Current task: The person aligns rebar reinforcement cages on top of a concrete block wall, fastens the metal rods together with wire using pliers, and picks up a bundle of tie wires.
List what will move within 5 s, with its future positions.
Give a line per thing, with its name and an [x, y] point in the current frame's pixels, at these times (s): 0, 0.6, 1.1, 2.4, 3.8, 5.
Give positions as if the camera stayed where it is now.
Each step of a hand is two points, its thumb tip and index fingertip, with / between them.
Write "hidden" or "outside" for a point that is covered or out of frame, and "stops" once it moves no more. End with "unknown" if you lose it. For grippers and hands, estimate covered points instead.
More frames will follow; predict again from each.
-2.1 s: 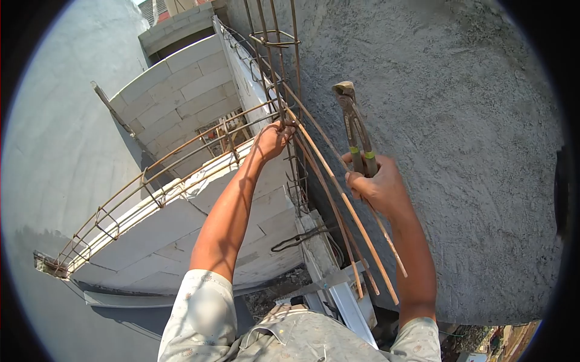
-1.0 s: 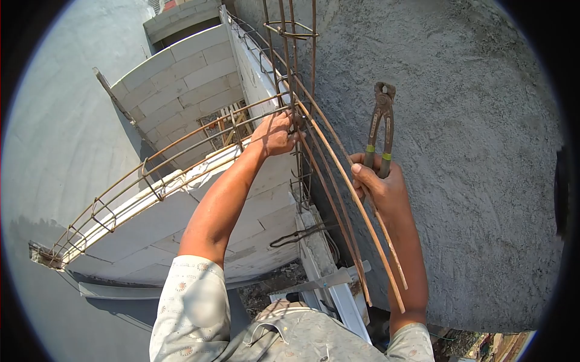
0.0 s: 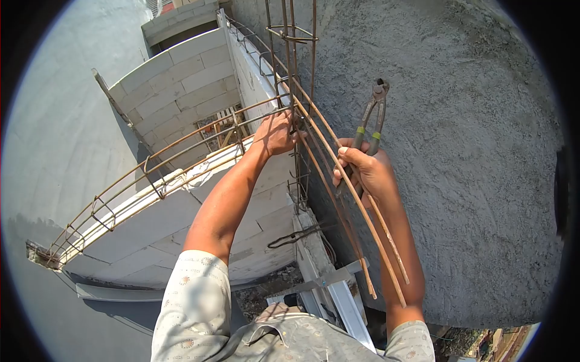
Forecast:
metal pincer pliers with green-banded handles: [371, 125] [374, 112] [331, 130] stops
left hand: [302, 133]/[296, 121] [301, 126]/[299, 112] [299, 126]/[296, 112] [292, 102]/[286, 93] [293, 99]/[288, 99] [282, 104]/[285, 105]
right hand: [343, 148]/[339, 144] [350, 133]/[344, 134] [312, 150]/[313, 156] [312, 153]/[313, 148] [306, 150]/[310, 141] [314, 149]/[314, 152]

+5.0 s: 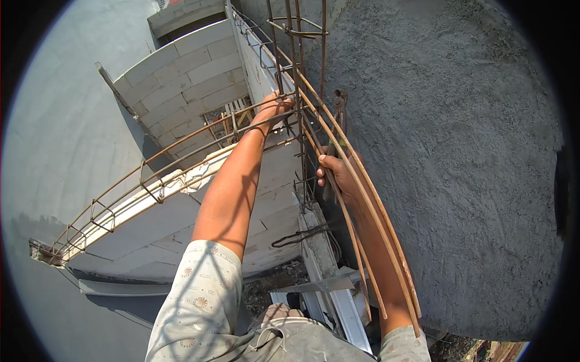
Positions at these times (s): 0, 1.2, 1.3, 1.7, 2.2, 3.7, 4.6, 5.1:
metal pincer pliers with green-banded handles: [339, 131] [332, 114] [331, 120] [331, 115] [332, 115] [338, 127] [319, 122] [326, 122]
left hand: [288, 101]/[291, 102] [285, 118]/[290, 107] [284, 119]/[290, 107] [285, 113]/[290, 105] [287, 115]/[290, 104] [285, 113]/[291, 106] [287, 105]/[292, 105] [283, 124]/[285, 114]
right hand: [320, 154]/[320, 157] [325, 151]/[326, 142] [322, 153]/[323, 146] [322, 146]/[325, 145] [328, 147]/[333, 140] [340, 154]/[341, 148] [337, 151]/[338, 151] [337, 147]/[346, 144]

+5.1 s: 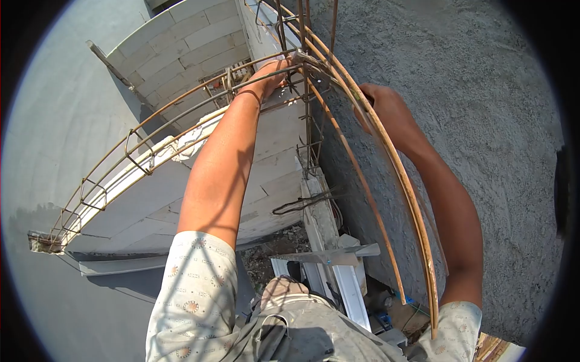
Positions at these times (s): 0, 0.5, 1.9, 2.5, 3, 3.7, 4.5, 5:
metal pincer pliers with green-banded handles: [337, 80] [336, 97] [360, 85] [348, 84] [342, 87] [343, 83] [365, 75] [342, 89]
left hand: [286, 82]/[289, 71] [296, 60]/[297, 65] [316, 76]/[313, 78] [316, 78]/[311, 83] [315, 78]/[310, 80] [302, 89]/[288, 74] [280, 72]/[271, 68] [271, 71]/[271, 65]
right hand: [350, 109]/[360, 106] [344, 117]/[347, 115] [372, 104]/[371, 95] [365, 94]/[354, 77] [356, 100]/[347, 84] [354, 100]/[346, 86] [360, 96]/[358, 85] [360, 103]/[354, 89]

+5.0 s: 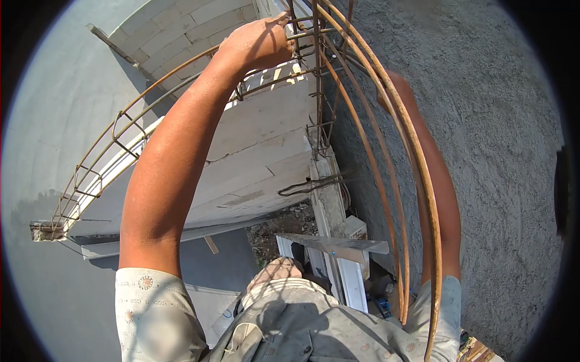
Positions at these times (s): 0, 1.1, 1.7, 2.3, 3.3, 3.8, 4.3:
metal pincer pliers with green-banded handles: [361, 67] [390, 81] [372, 95] [370, 81] [374, 68] [359, 80] [454, 164]
right hand: [380, 84]/[374, 68] [420, 96]/[403, 68] [401, 97]/[391, 77] [401, 90]/[389, 70] [393, 86]/[385, 67] [400, 107]/[386, 88] [443, 188]/[448, 173]

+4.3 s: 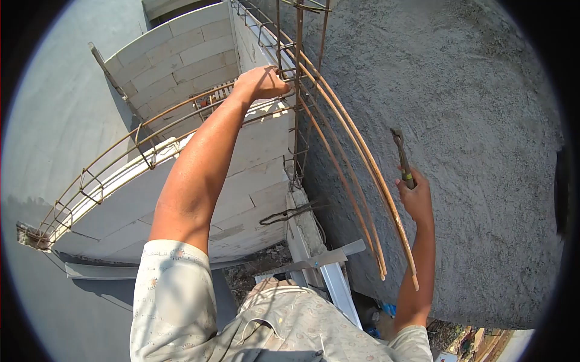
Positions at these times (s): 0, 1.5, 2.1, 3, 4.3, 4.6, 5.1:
metal pincer pliers with green-banded handles: [403, 161] [323, 262] [271, 142] [271, 175] [326, 279] [327, 290] [359, 292]
left hand: [278, 86]/[271, 82] [238, 126]/[223, 112] [238, 127]/[220, 119] [236, 128]/[220, 127] [229, 122]/[221, 116] stops
right hand: [398, 180]/[400, 169] [321, 283]/[321, 276] [259, 159]/[261, 157] [263, 189]/[263, 185] [331, 290]/[333, 284] [333, 304]/[335, 292] [348, 299]/[355, 295]

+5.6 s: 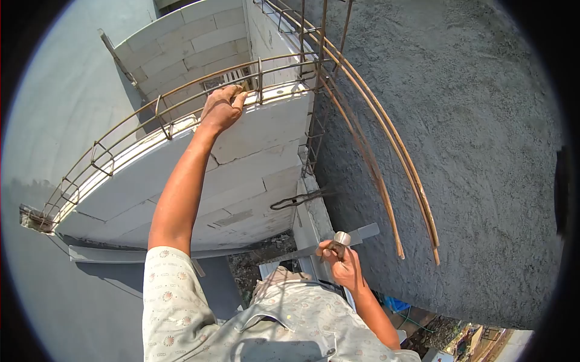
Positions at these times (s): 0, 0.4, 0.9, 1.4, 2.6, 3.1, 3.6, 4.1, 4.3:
metal pincer pliers with green-banded handles: [338, 248] [295, 94] [173, 43] [189, 88] [206, 85] [208, 88] [206, 87] stops
bundle of dark tie wires: [297, 200] [297, 200] [297, 200] [297, 200] [297, 200] [297, 200] [297, 200] [301, 203] [316, 209]
left hand: [244, 93]/[239, 91] [226, 95]/[221, 104] [228, 101]/[222, 103] [230, 105]/[220, 90] [220, 93]/[214, 98] [218, 94]/[216, 94] [218, 95]/[216, 95] [219, 95]/[214, 96] [226, 93]/[215, 107]
right hand: [324, 250]/[322, 250] [263, 86]/[255, 77] [167, 50]/[169, 49] [176, 92]/[190, 81] [298, 194]/[298, 194] [289, 211]/[292, 214] [290, 205]/[291, 208] [295, 202]/[293, 203] [312, 213]/[311, 216]

